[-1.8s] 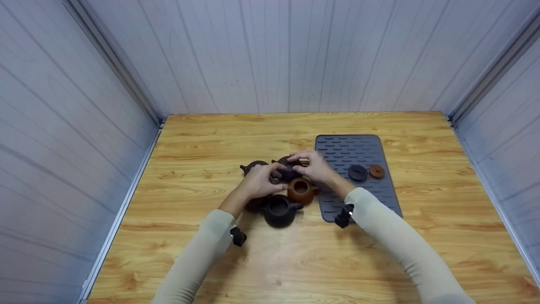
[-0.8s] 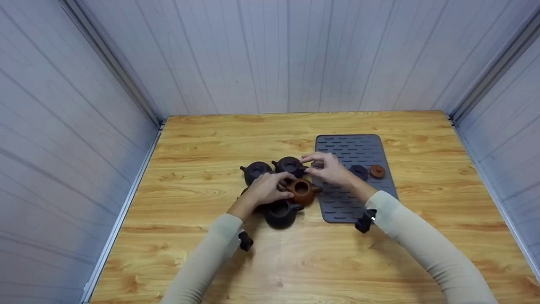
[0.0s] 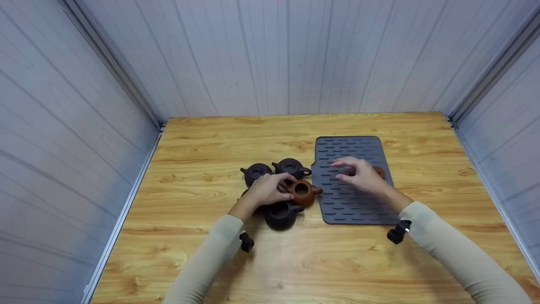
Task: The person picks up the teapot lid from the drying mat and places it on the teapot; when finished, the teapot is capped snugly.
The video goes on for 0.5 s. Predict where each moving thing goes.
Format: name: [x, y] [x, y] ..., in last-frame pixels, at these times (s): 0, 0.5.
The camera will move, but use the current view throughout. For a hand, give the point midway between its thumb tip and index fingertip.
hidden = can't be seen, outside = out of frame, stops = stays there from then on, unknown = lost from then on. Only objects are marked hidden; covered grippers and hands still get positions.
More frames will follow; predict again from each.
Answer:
right hand: [330, 170] [349, 168]

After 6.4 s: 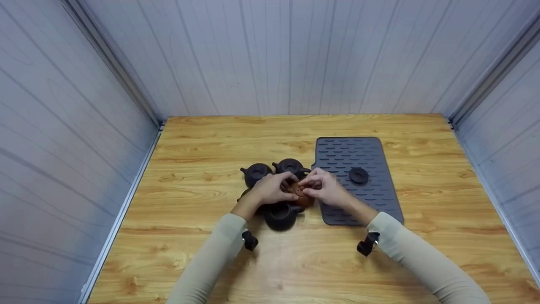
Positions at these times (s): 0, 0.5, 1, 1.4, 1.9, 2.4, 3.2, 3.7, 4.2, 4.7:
left hand: [296, 188] [293, 186] [278, 181] [268, 194] [266, 206] [268, 210] stops
right hand: [298, 187] [298, 187] [297, 187] [298, 187] [297, 187] [297, 187] [297, 187] [298, 186] [312, 179] [335, 174]

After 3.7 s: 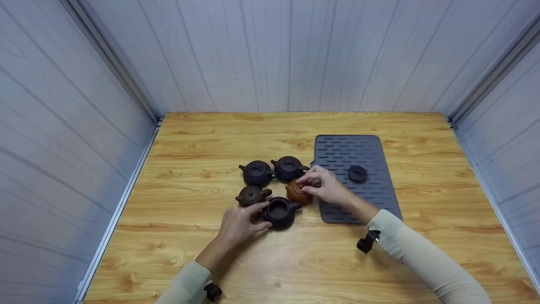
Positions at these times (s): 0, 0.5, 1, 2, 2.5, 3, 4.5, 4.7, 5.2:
black clay teapot lid: [357, 173] [357, 173] [357, 173] [357, 173] [356, 173] [356, 174] [317, 185] [309, 191] [289, 201]
right hand: [297, 184] [311, 177] [333, 172] [354, 170] [354, 169] [354, 169] [315, 181] [306, 186] [287, 197]

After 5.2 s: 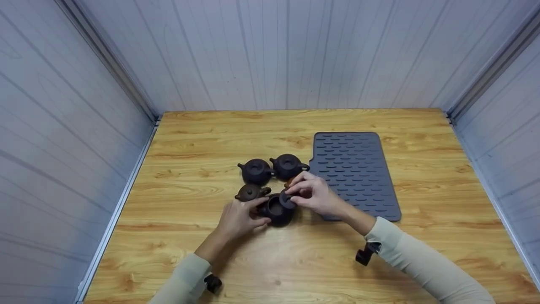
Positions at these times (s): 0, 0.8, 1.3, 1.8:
black clay teapot lid: [288, 199] [278, 205] stops
right hand: [285, 195] [275, 201] stops

